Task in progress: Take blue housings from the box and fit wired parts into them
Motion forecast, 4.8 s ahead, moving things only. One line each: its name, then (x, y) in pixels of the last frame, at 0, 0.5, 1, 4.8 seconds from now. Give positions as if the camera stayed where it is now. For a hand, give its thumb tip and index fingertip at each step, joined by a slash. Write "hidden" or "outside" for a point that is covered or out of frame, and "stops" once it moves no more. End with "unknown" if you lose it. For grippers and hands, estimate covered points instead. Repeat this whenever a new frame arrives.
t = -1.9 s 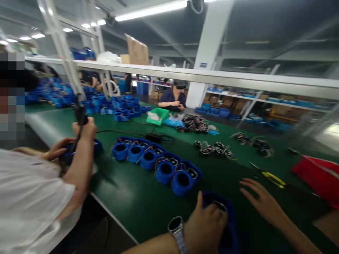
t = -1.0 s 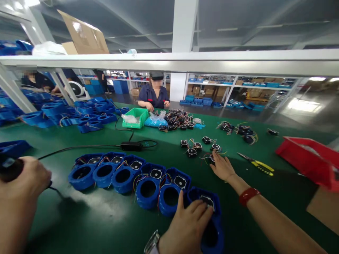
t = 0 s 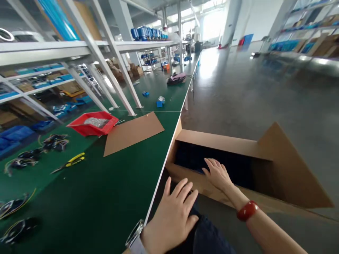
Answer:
left hand: (197, 215)/(199, 192) (193, 168)/(190, 166) unknown

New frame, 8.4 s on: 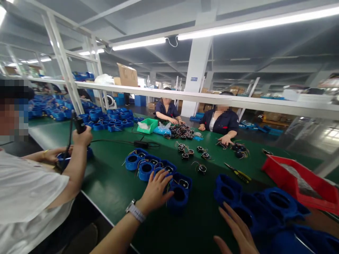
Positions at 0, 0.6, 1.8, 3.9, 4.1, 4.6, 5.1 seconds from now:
blue housing with wired motor: (179, 192) (171, 178) (160, 171) (160, 166) stops
blue housing with wired motor: (163, 174) (159, 170) (146, 161) stops
blue housing with wired motor: (148, 167) (141, 163) (133, 157) stops
blue housing with wired motor: (135, 159) (125, 154) (107, 146) stops
blue housing: (228, 192) (228, 192) (207, 200) (167, 190) (167, 190) (171, 191) (172, 196)
blue housing: (249, 215) (249, 215) (244, 220) (184, 197) (191, 192) stops
small black wired motor: (202, 169) (202, 169) (202, 169) (202, 169) (202, 169) (200, 169) (184, 164)
left hand: (171, 191)/(173, 176) (138, 172)/(139, 165) (199, 218)/(209, 201) (158, 176)/(155, 174) (157, 174)/(153, 172) (168, 196)/(171, 180) (185, 169)/(182, 164)

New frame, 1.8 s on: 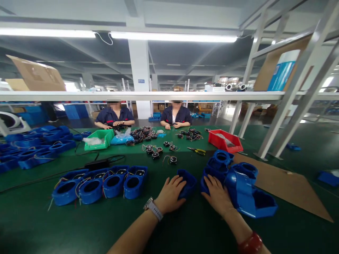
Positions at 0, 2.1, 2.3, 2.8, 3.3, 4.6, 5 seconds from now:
blue housing: (185, 183) (148, 197) (148, 197) (153, 195) (156, 199) stops
blue housing: (211, 182) (169, 193) (175, 187) stops
small black wired motor: (173, 159) (173, 159) (173, 159) (172, 160) (158, 162) (161, 183) (159, 186)
left hand: (185, 202)/(187, 182) (134, 189)/(130, 188) (132, 187)/(127, 188) (153, 202)/(150, 184) (160, 166)/(156, 163) (141, 207)/(147, 204) (140, 204)/(144, 195)
right hand: (203, 191)/(203, 176) (182, 207)/(176, 190) (178, 166)/(177, 162) (171, 161)/(171, 157) (162, 165)/(151, 150) (160, 186)/(155, 180) (161, 188)/(155, 188)

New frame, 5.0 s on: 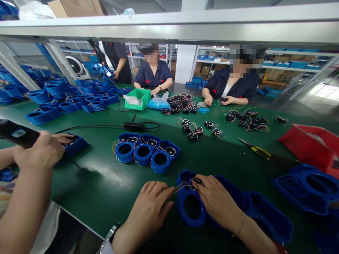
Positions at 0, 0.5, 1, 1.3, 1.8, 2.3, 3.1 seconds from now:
blue housing: (190, 198) (190, 192) (184, 179) (191, 185) stops
small black wired motor: (196, 183) (193, 179) (186, 170) (189, 171) stops
small black wired motor: (193, 136) (193, 136) (202, 147) (209, 150) (238, 159) (240, 197) (233, 196)
left hand: (173, 202)/(179, 191) (203, 225)/(201, 186) (191, 207)/(196, 175) (206, 160)/(208, 144) (226, 156)/(223, 161) (210, 199)/(223, 200) (209, 222)/(214, 220)
right hand: (200, 189)/(190, 182) (203, 146)/(200, 139) (201, 153)/(198, 148) (209, 154)/(209, 149) (238, 165)/(234, 155) (240, 202)/(231, 187) (229, 210)/(226, 191)

